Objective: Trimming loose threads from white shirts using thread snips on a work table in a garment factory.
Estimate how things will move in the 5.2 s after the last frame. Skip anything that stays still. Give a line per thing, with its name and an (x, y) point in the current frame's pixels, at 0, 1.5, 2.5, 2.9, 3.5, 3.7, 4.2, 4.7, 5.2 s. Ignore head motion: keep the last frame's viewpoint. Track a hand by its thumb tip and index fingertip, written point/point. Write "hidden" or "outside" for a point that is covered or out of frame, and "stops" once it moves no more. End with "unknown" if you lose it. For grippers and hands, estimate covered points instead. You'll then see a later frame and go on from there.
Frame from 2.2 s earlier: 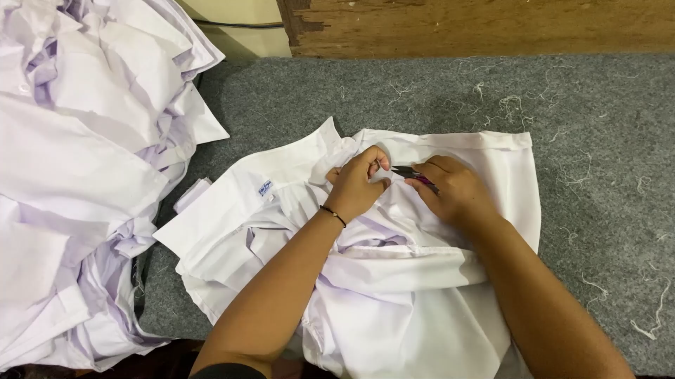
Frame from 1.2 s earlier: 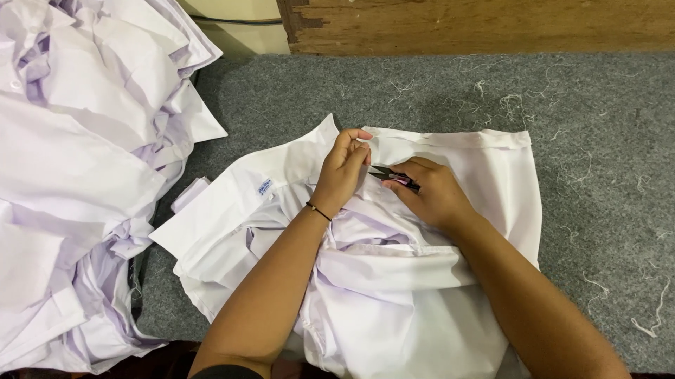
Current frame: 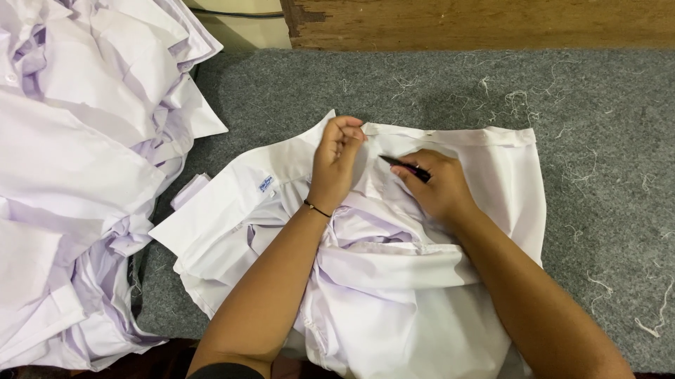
black and pink thread snips: (407, 167) (418, 153) (397, 175) (394, 176) (394, 176) (393, 176) (401, 168) (420, 142) (415, 140)
left hand: (358, 135)/(360, 123) (363, 156)/(367, 130) (370, 185)/(371, 159) (371, 188)/(371, 159) (372, 188)/(371, 160) (371, 188)/(371, 159) (370, 187)/(371, 160) (392, 182)/(390, 149) (380, 151)/(380, 124)
right hand: (393, 168)/(397, 160) (412, 153)/(412, 150) (388, 179)/(391, 165) (388, 179)/(388, 168) (387, 178)/(387, 170) (387, 178)/(387, 171) (390, 172)/(391, 160) (422, 141)/(419, 143) (418, 141)/(414, 144)

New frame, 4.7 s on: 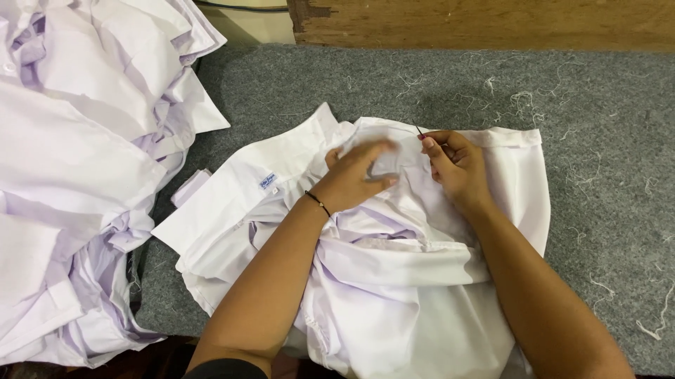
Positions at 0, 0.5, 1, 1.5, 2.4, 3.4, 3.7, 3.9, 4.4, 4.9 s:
black and pink thread snips: (426, 141) (421, 139) (420, 145) (418, 144) (469, 125) (476, 141) (474, 145) (468, 147) (469, 163) (460, 193)
left hand: (397, 181)/(395, 148) (387, 149)/(387, 122) (328, 155)/(309, 118) (321, 154)/(294, 110) (281, 119)/(269, 118) (392, 201)/(403, 196) (417, 247)/(420, 216) (431, 252)/(429, 231) (390, 173)/(390, 172) (338, 171)/(336, 173)
right hand: (428, 140)/(425, 142) (425, 140)/(420, 143) (422, 144)/(418, 143) (423, 146)/(420, 143) (465, 127)/(474, 127) (484, 145)/(481, 144) (478, 152)/(479, 157) (472, 155)/(476, 160) (477, 165)/(468, 169) (453, 188)/(451, 197)

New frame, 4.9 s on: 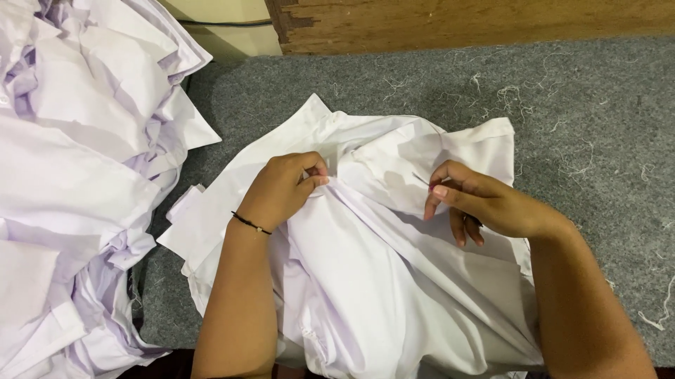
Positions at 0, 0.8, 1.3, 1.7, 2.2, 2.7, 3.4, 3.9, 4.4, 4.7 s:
black and pink thread snips: (443, 196) (453, 189) (498, 210) (507, 201) (498, 201) (488, 193) (489, 186) (477, 208) stops
white collared shirt with blue label: (364, 237) (361, 243) (360, 239) (353, 232) (355, 233) (349, 228) (344, 225) (341, 223) stops
left hand: (324, 181)/(322, 182) (402, 233)/(403, 239) (320, 195)/(346, 196) (308, 191)/(322, 185) (410, 251)/(413, 241) (426, 226)/(413, 206) (444, 244)/(418, 218) (419, 226)/(409, 202) (387, 192)/(395, 181) (401, 198)/(401, 184)
right hand: (436, 191)/(435, 200) (455, 188)/(454, 196) (476, 191)/(475, 201) (499, 182)/(487, 193) (498, 180)/(475, 192) (512, 185)/(482, 178) (513, 174)/(484, 168) (500, 217)/(476, 193) (498, 223)/(480, 198) (505, 221)/(487, 197)

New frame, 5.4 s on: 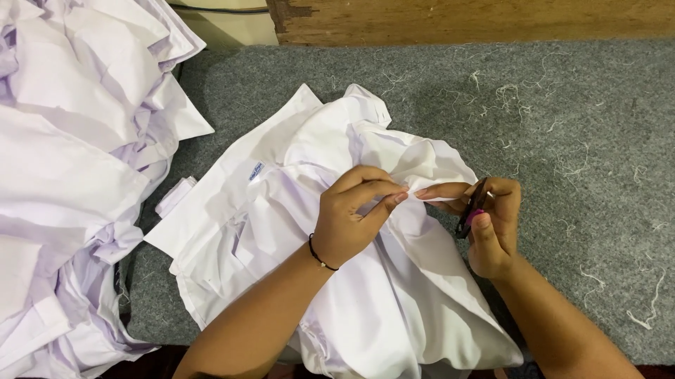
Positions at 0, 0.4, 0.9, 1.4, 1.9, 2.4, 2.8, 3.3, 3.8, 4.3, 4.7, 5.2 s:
black and pink thread snips: (472, 210) (474, 205) (474, 200) (458, 201) (431, 208) (434, 211) (440, 218) (461, 205) (444, 207) (462, 204) (449, 224) (450, 215)
left hand: (404, 190)/(405, 188) (391, 178)/(391, 179) (403, 200)/(399, 183) (400, 198)/(402, 190) (400, 200)/(403, 193) (405, 198)/(405, 195) (408, 200)/(406, 200) (407, 203)/(405, 185) (406, 210)/(410, 203) (406, 208)/(408, 197) (407, 218)/(409, 208) (404, 220)/(409, 212)
right hand: (490, 218)/(469, 197) (495, 212)/(475, 189) (493, 203)/(473, 184) (448, 202)/(444, 184) (442, 205)/(424, 212) (447, 207)/(431, 239) (446, 200)/(430, 235) (452, 216)/(448, 190) (442, 216)/(443, 194) (454, 215)/(452, 188) (441, 239)/(430, 207) (453, 232)/(443, 201)

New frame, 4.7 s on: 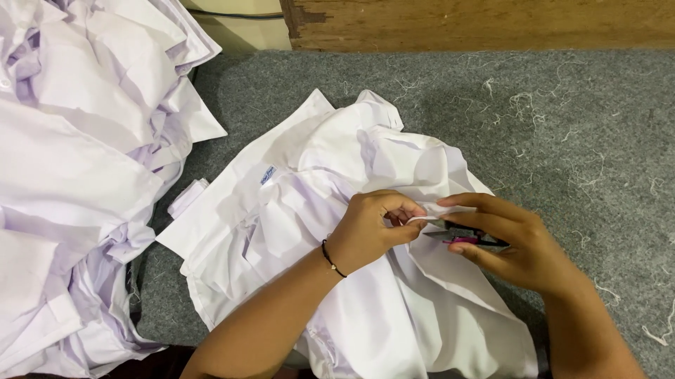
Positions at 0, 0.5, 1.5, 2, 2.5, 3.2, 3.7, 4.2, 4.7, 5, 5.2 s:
right hand: (455, 250)/(445, 218) (467, 243)/(458, 211) (458, 244)/(450, 219) (459, 240)/(450, 219) (460, 241)/(450, 216) (462, 239)/(453, 216) (459, 240)/(449, 217) (457, 239)/(448, 218) (458, 239)/(449, 219) stops

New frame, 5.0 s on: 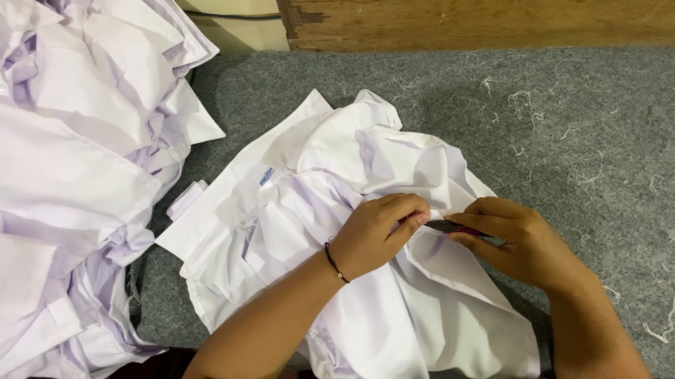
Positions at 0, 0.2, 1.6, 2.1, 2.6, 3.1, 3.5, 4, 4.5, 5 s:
black and pink thread snips: (456, 227) (455, 227) (452, 229) (452, 231) (491, 211) (489, 219) (541, 186) (513, 206) (557, 174) (591, 159)
white collared shirt with blue label: (344, 227) (343, 228) (343, 228) (344, 228) (344, 229) (346, 228) (346, 230) (345, 229) (351, 230) (361, 231)
left hand: (421, 216)/(421, 220) (422, 215)/(422, 220) (403, 213)/(413, 214) (411, 208)/(413, 214) (404, 197)/(406, 205) (427, 223)/(433, 223) (438, 246)/(434, 199) (423, 227)/(415, 201) (430, 244)/(431, 205) (402, 203)/(390, 170)
right hand: (454, 240)/(448, 223) (454, 241)/(446, 223) (452, 244)/(442, 218) (452, 242)/(445, 221) (472, 223)/(470, 196) (496, 208)/(476, 207) (548, 176)/(538, 173) (514, 193)/(501, 196) (582, 158)/(541, 159) (611, 145)/(580, 148)

